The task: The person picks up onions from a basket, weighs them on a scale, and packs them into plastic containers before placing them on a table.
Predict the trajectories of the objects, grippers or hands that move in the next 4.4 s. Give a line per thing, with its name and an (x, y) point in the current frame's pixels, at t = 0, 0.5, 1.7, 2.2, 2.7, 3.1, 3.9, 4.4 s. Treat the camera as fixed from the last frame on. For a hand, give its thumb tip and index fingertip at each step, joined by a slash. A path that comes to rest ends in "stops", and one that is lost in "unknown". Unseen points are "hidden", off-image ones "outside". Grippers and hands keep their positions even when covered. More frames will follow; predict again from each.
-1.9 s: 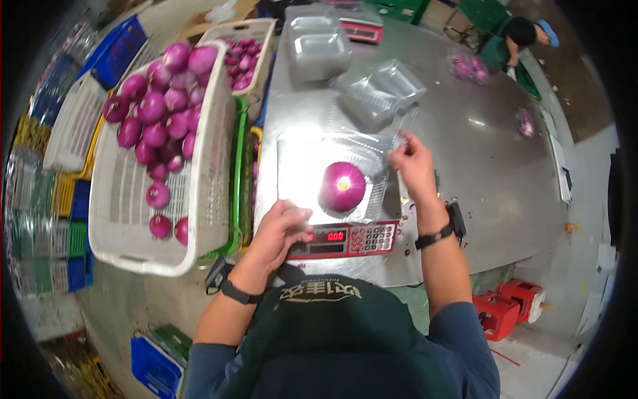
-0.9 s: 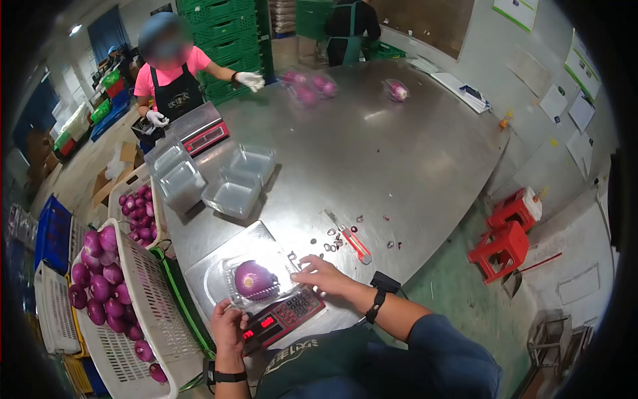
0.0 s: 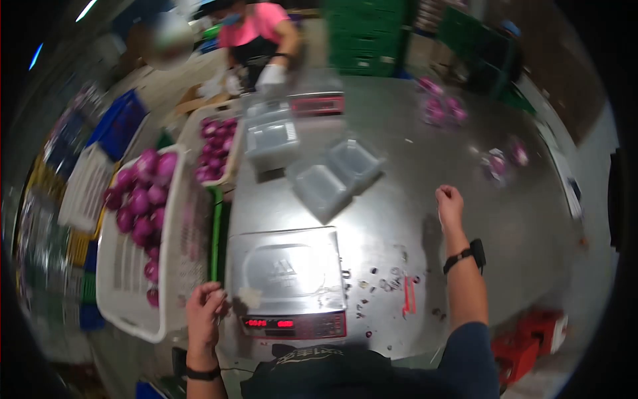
red onion: (140, 201) (140, 201) (132, 198) (139, 268) (210, 318) (251, 300) (251, 303) (262, 301)
clear plastic clamshell container: hidden (324, 171) (255, 275) (230, 281) (223, 296) (223, 296) (254, 290) (266, 309)
left hand: (220, 293)/(217, 286) (135, 294)/(133, 288) (128, 200)/(127, 192) (114, 264)/(138, 255) (187, 313)/(209, 300) (214, 326)/(205, 309) (222, 328)/(231, 318) (232, 317)/(230, 315)
right hand: (439, 190)/(442, 189) (301, 191)/(309, 196) (256, 313)/(264, 313) (220, 328)/(230, 312) (205, 350)/(209, 307) (246, 314)/(248, 286) (290, 263)/(293, 240) (300, 329)/(308, 306)

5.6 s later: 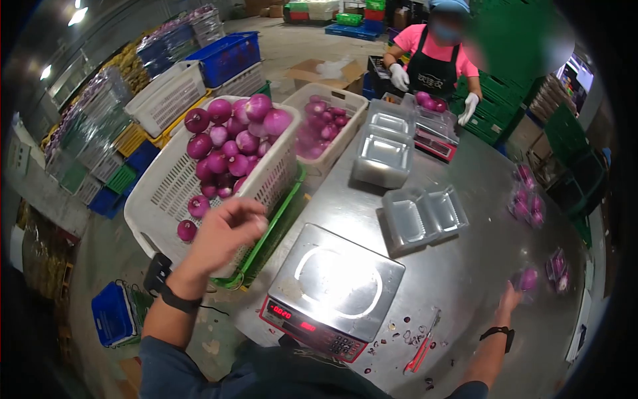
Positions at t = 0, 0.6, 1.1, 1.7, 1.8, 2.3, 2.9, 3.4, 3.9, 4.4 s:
red onion: (527, 279) (547, 269) stops
clear plastic clamshell container: (525, 282) (546, 270) stops
red onion: (199, 146) (199, 146) (199, 143) (191, 157) (190, 166) (178, 165) (313, 287) (316, 295) (316, 295) (322, 300)
clear plastic clamshell container: (424, 215) (395, 204) (401, 202) (398, 206) (347, 269) (337, 275) (337, 275) (337, 275) (325, 288) (323, 296)
left hand: (263, 225)/(264, 211) (170, 149)/(167, 147) (208, 143)/(188, 142) (193, 153)/(187, 151) (193, 160)/(190, 159) (161, 156)/(185, 159) (237, 293)/(249, 280) (242, 286)/(245, 279) (266, 303)/(275, 296) (281, 298)/(282, 292)
right hand: (511, 279)/(513, 284) (396, 216)/(400, 222) (394, 212)/(399, 223) (381, 232)/(389, 241) (329, 275)/(335, 276) (245, 290)/(276, 254) (287, 299)/(326, 270) (363, 295)/(382, 290) (355, 304)/(370, 281) (337, 340)/(344, 334)

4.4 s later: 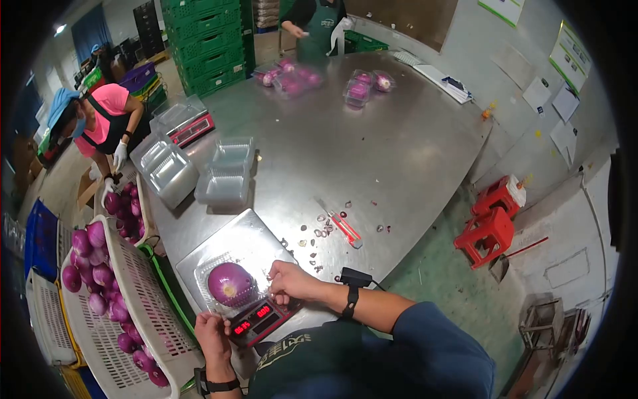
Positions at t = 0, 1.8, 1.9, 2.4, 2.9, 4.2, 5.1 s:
red onion: (230, 284) (341, 93) (341, 93) hidden hidden hidden hidden
clear plastic clamshell container: (232, 283) (341, 95) (341, 95) hidden hidden hidden hidden
red onion: hidden hidden hidden (115, 328) (124, 357) (135, 351) (220, 286)
clear plastic clamshell container: hidden (231, 173) (231, 173) (224, 173) (224, 175) (216, 289) (211, 277)
left hand: (217, 317)/(212, 313) (153, 357)/(151, 364) (151, 359)/(153, 365) (154, 364)/(161, 370) (118, 342)/(116, 342) (108, 368)/(119, 328) (235, 296)/(198, 275)
right hand: (273, 289)/(271, 281) (303, 142)/(306, 135) (274, 152)/(275, 146) (211, 197)/(218, 197) (215, 195)/(228, 194) (223, 315)/(224, 309) (279, 280)/(283, 277)

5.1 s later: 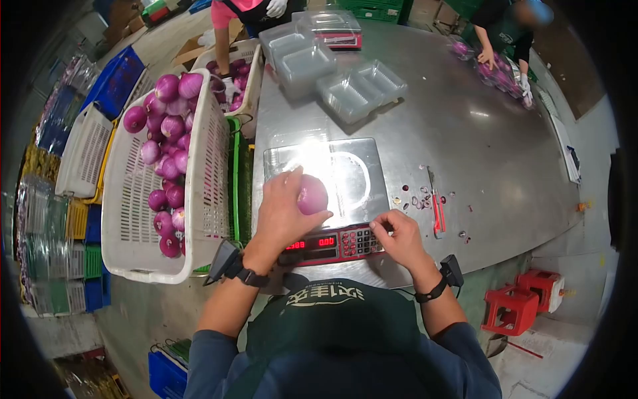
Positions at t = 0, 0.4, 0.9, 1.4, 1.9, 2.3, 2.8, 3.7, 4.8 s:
red onion: (309, 196) (300, 197) (300, 197) (314, 190) (325, 188) (394, 184) (495, 133) (511, 109) (511, 109)
clear plastic clamshell container: (302, 180) (302, 180) (306, 188) (313, 192) (322, 189) (394, 188) (491, 131) (511, 110) (511, 110)
red onion: hidden hidden hidden hidden hidden hidden hidden (174, 188) (190, 171)
clear plastic clamshell container: hidden hidden hidden hidden hidden hidden (358, 96) (363, 91) (324, 186)
left hand: (322, 214)/(297, 172) (259, 238)/(243, 222) (264, 240)/(269, 232) (274, 223)/(272, 225) (291, 222)/(284, 204) (365, 202)/(356, 189) (183, 226)/(174, 219) (178, 249)/(176, 256) (208, 199)/(205, 180)
right hand: (375, 225)/(379, 223) (347, 165)/(352, 164) (348, 213)/(339, 170) (353, 215)/(355, 208) (370, 217)/(370, 209) (414, 188)/(411, 183) (484, 128)/(492, 133) (340, 97)/(349, 103) (282, 230)/(283, 207)

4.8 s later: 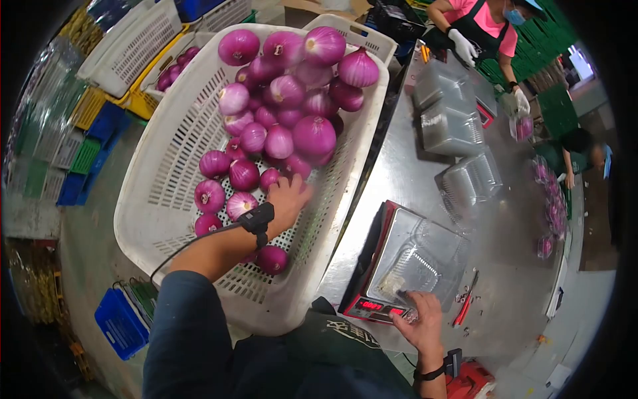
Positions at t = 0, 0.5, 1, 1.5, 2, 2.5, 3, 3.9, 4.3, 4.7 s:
red onion: (295, 170) (292, 180) (423, 276) (430, 290) (424, 285) (422, 281) (425, 292) (462, 319) (457, 306) (442, 293)
red onion: hidden hidden hidden hidden hidden (256, 134) (252, 142) (429, 296) (428, 294) (423, 295)
left hand: (294, 209)/(304, 188) (290, 167)/(310, 163) (287, 178)/(292, 160) (233, 159)/(223, 154) (228, 157)/(221, 148) (268, 153)/(257, 118) (256, 173)/(256, 112) (424, 315)/(442, 288) (428, 310)/(442, 284) (421, 309)/(440, 284)
right hand: (397, 313)/(411, 296) (393, 286)/(413, 269) (398, 293)/(446, 248) (411, 295)/(447, 276) (407, 292)/(443, 271) (405, 290)/(440, 272) (459, 307)/(469, 298) (461, 345)/(484, 315) (455, 330)/(480, 305) (441, 314)/(471, 297)

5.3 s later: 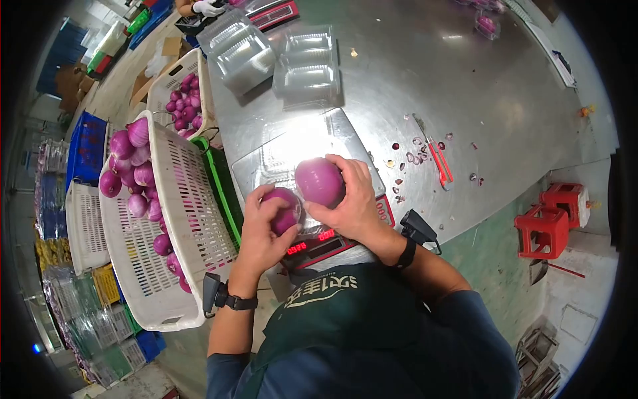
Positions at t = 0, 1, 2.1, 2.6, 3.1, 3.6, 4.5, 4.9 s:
red onion: (320, 183) (316, 186) (330, 178) (418, 119) (497, 23) outside hidden hidden
red onion: (281, 209) (273, 215) (294, 201) (385, 129) (483, 15) outside hidden hidden
clear plastic clamshell container: (297, 182) (295, 185) (308, 196) (408, 128) (488, 22) outside hidden hidden
red onion: (110, 184) (110, 184) (110, 184) (110, 184) (110, 184) (110, 184) (110, 182) (104, 197)
left hand: (297, 231)/(291, 205) (261, 245)/(261, 235) (293, 222)/(291, 218) (342, 172)/(340, 169) (197, 181)/(196, 176) (102, 247)/(100, 243) (118, 192)/(98, 177) (110, 200)/(88, 200)
right hand: (312, 203)/(329, 159) (320, 134)/(329, 126) (373, 203)/(375, 189) (407, 137)/(400, 135) (480, 39)/(481, 45) (322, 72)/(325, 64) (294, 96)/(300, 93) (297, 94)/(305, 88)

